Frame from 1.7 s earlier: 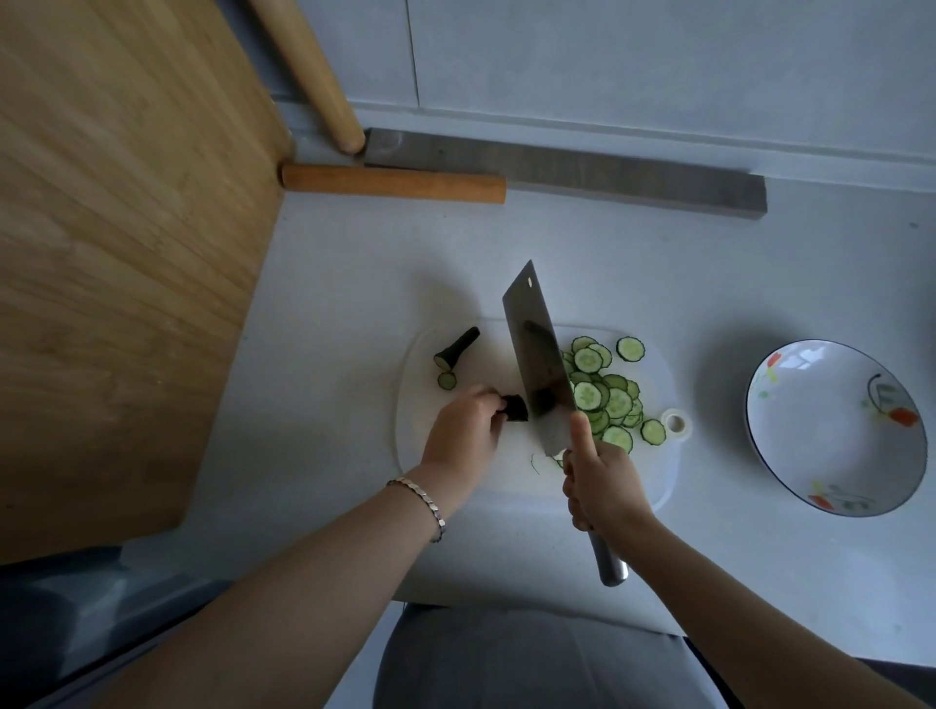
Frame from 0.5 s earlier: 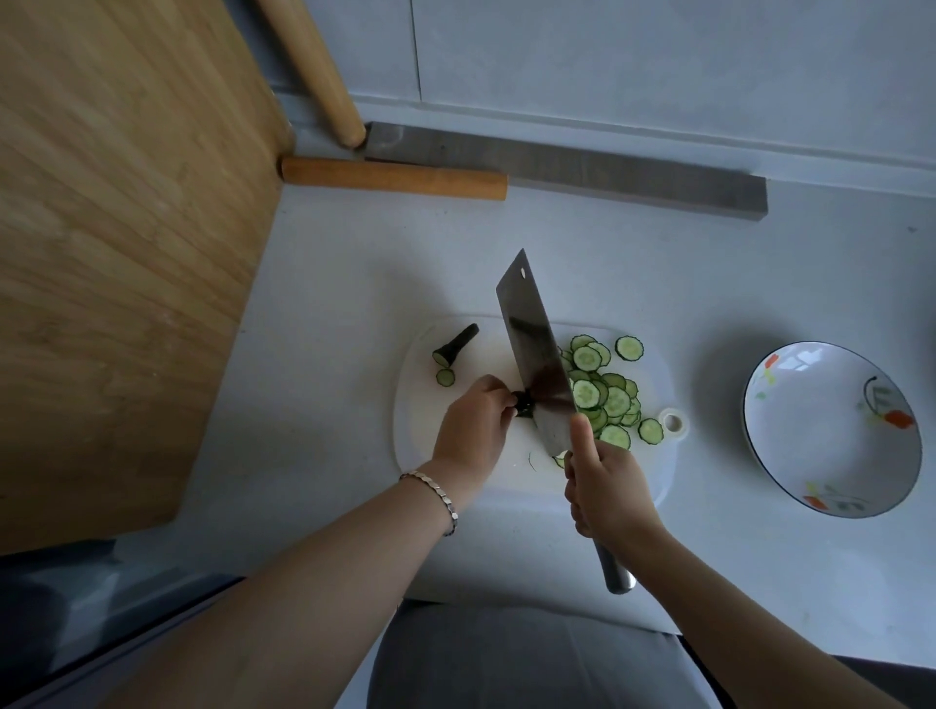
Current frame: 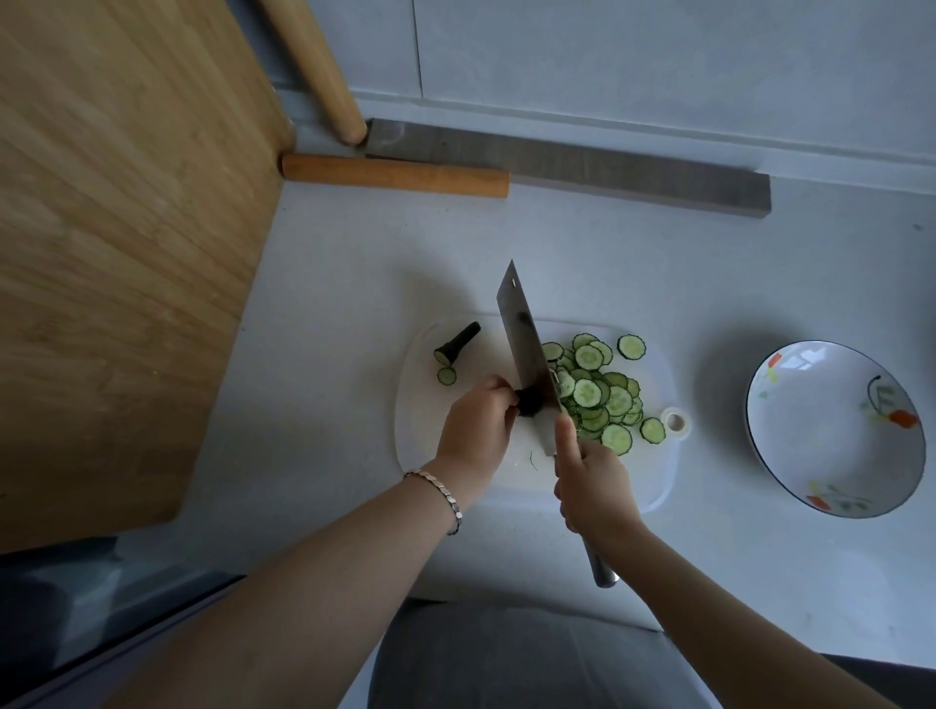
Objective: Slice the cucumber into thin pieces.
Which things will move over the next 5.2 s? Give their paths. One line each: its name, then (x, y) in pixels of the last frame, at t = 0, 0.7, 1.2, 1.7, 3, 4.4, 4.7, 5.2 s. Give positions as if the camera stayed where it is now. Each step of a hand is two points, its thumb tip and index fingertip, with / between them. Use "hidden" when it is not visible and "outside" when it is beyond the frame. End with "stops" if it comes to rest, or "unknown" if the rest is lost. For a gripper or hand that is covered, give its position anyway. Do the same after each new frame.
steel cleaver: (529, 355) (534, 355) (522, 357) (548, 362) (553, 353) (540, 352) (533, 353) (535, 363)
right hand: (555, 414)/(564, 472) (570, 415)/(583, 476) (551, 418)/(568, 479) (576, 422)/(579, 482) (579, 413)/(577, 475) (566, 411)/(569, 471) (563, 413)/(562, 470) (560, 421)/(561, 487)

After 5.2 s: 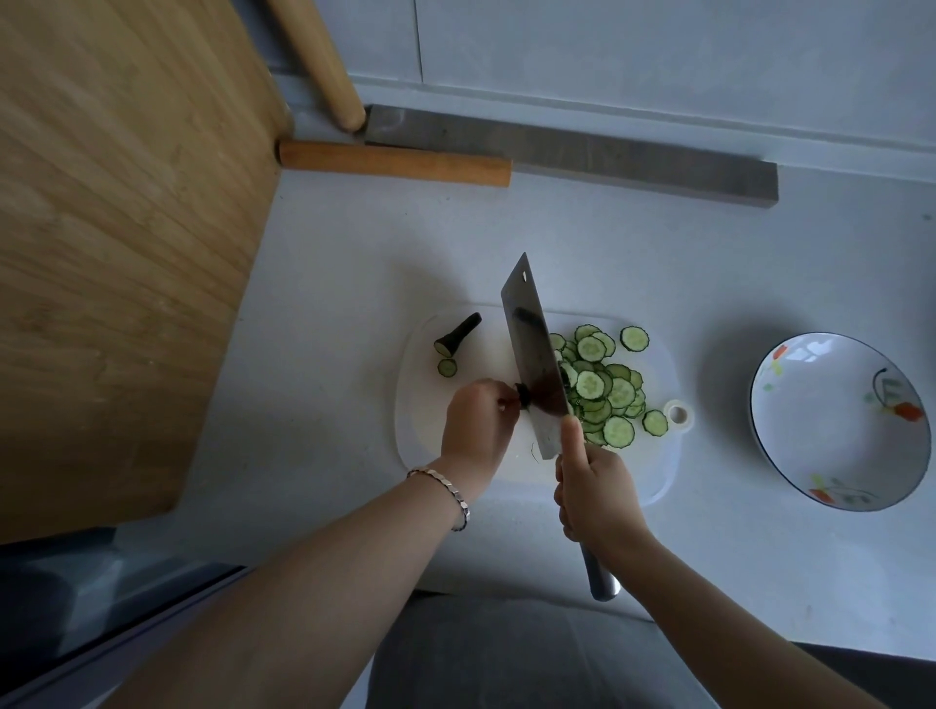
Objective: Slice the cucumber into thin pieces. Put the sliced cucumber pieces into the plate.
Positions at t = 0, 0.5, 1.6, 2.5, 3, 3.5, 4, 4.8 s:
steel cleaver: (537, 355) (528, 349) (548, 337) (754, 403) (902, 475) (895, 470) (863, 401) (721, 419)
left hand: (512, 395)/(518, 403) (509, 392)/(514, 404) (528, 401)/(522, 417) (860, 492)/(853, 419) (899, 435)/(895, 397) (883, 406)/(898, 372) (739, 290)/(742, 246) (650, 401)/(620, 349)
right hand: (562, 414)/(562, 481) (548, 402)/(546, 460) (572, 393)/(571, 452) (824, 477)/(867, 489) outside outside (898, 498)/(924, 534) (731, 479)/(707, 514)

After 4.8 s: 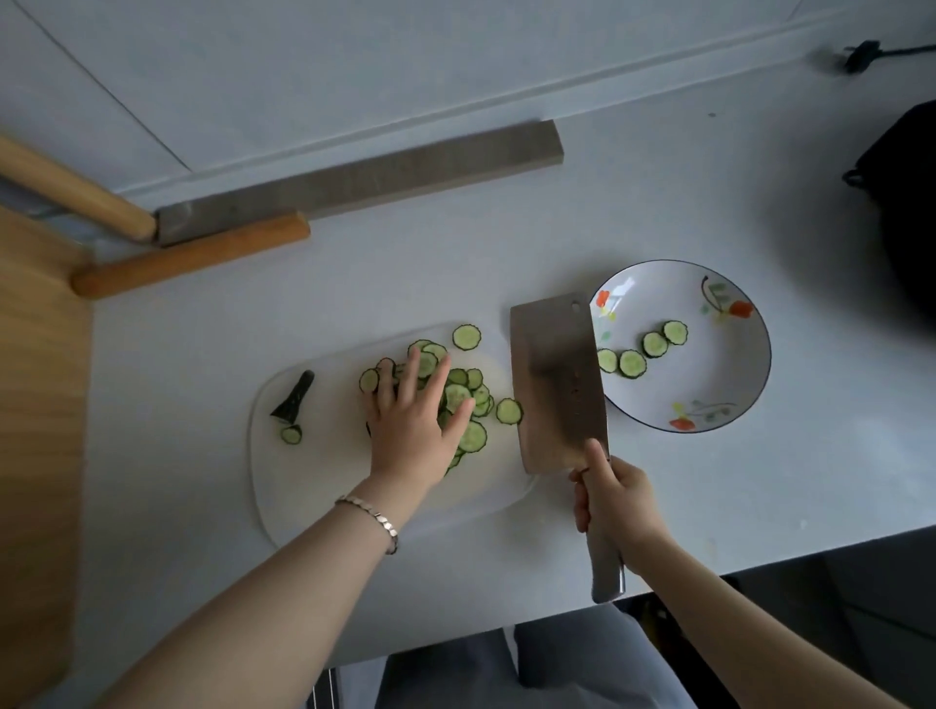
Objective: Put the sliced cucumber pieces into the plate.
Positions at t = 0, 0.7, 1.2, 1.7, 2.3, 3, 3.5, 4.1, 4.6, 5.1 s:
steel cleaver: (559, 386) (494, 400) (555, 346) (740, 308) (782, 291) (566, 359) (543, 384) (497, 397) (505, 409) (530, 382)
pile of cucumber slices: (450, 401) (449, 400) (535, 346) (693, 316) (663, 345) stops
left hand: (470, 399)/(446, 354) (507, 414)/(467, 365) (567, 343)/(535, 309) (703, 314)/(680, 294) (724, 335)/(726, 323) (444, 422)/(388, 365) (474, 440)/(413, 379) (501, 388)/(472, 366) (501, 388)/(474, 353) (546, 365)/(534, 336)
right hand: (586, 441)/(572, 485) (524, 454)/(519, 498) (592, 408)/(583, 455) (767, 378)/(760, 421) (818, 364)/(799, 412) (603, 417)/(595, 460) (575, 445)/(574, 488) (518, 461)/(517, 502) (529, 465)/(531, 510) (558, 439)/(557, 483)

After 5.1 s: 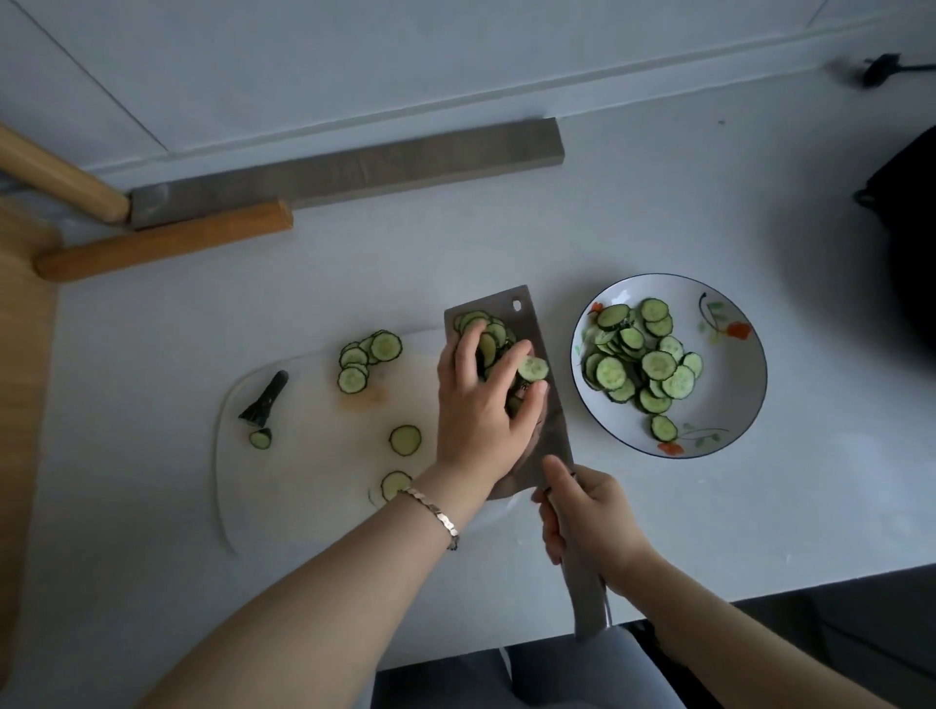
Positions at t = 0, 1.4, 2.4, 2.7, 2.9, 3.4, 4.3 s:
steel cleaver: (516, 395) (785, 321) (806, 295) (770, 290) (740, 284) (623, 301) (484, 397)
left hand: (535, 377)/(523, 345) (740, 350)/(744, 326) (700, 334)/(706, 337) (669, 343)/(703, 326) (642, 366)/(673, 353) (393, 326)/(406, 297) (374, 393)/(384, 354)
right hand: (543, 457)/(538, 504) (824, 405)/(813, 456) (850, 391)/(827, 445) (817, 378)/(794, 438) (792, 370)/(766, 431) (665, 379)/(668, 444) (527, 454)/(530, 494)

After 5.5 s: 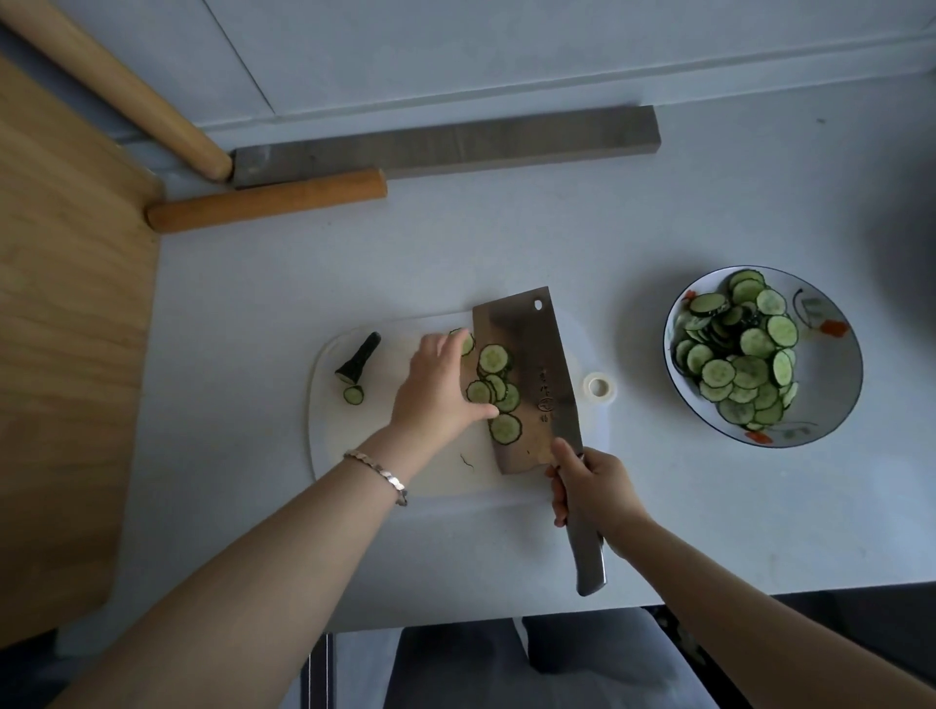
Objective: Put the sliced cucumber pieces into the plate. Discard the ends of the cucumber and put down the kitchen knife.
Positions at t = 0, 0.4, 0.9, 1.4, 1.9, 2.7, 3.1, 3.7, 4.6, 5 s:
steel cleaver: (529, 380) (528, 381) (598, 351) (880, 303) outside (541, 375) (483, 474) (488, 349) (507, 409) (485, 409)
long tapered cucumber stem end: (358, 358) (358, 358) (358, 358) (358, 358) (358, 358) (358, 358) (358, 358) (358, 358) (406, 382) (431, 381)
small round cucumber tip: (352, 395) (352, 395) (352, 395) (352, 395) (352, 395) (352, 395) (352, 395) (352, 395) (394, 413) (442, 414)
left hand: (497, 406)/(467, 324) (474, 393)/(474, 344) (557, 345)/(548, 308) (878, 338)/(851, 322) (898, 376)/(882, 369) (374, 392)/(378, 397) (311, 429)/(309, 408) (334, 425)/(318, 377) (393, 417)/(406, 371) (415, 410)/(424, 360)
right hand: (553, 440)/(548, 479) (552, 441)/(547, 479) (627, 415)/(623, 455) (906, 381)/(891, 443) outside (608, 440)/(660, 471) (567, 455)/(618, 459) (557, 386)/(595, 419) (514, 475)/(508, 517) (494, 474)/(489, 514)

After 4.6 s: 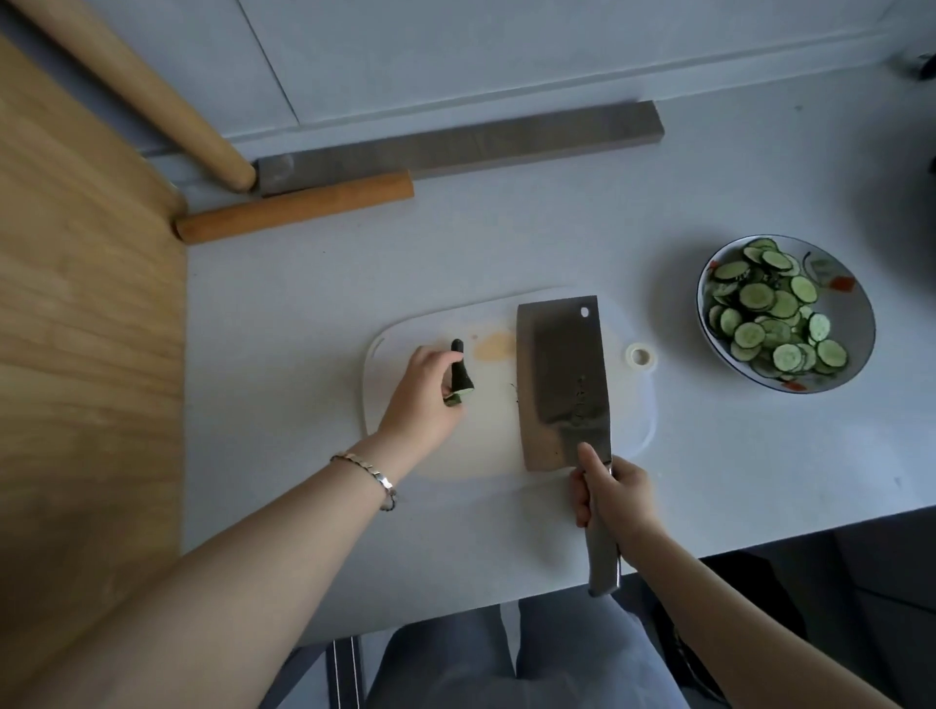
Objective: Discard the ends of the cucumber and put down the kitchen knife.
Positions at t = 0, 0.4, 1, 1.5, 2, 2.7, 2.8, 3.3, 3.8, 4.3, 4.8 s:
steel cleaver: (563, 383) (541, 386) (552, 386) (719, 382) outside outside outside outside (795, 524) (584, 436) (578, 451)
long tapered cucumber stem end: (459, 368) (482, 365) (534, 379) (699, 361) outside hidden hidden hidden hidden hidden hidden
small round cucumber tip: (452, 399) (499, 396) (548, 409) (718, 408) hidden hidden hidden hidden hidden hidden hidden
left hand: (451, 403)/(459, 358) (473, 394)/(474, 346) (534, 399)/(528, 355) (709, 383)/(690, 357) outside outside outside outside (573, 480)/(569, 459) (476, 391)/(475, 389) (478, 383)/(480, 385)
right hand: (577, 445)/(579, 485) (557, 447)/(559, 484) (566, 446)/(570, 481) (726, 450)/(713, 494) outside outside outside outside (826, 588)/(835, 645) (619, 493)/(625, 527) (620, 510)/(639, 548)

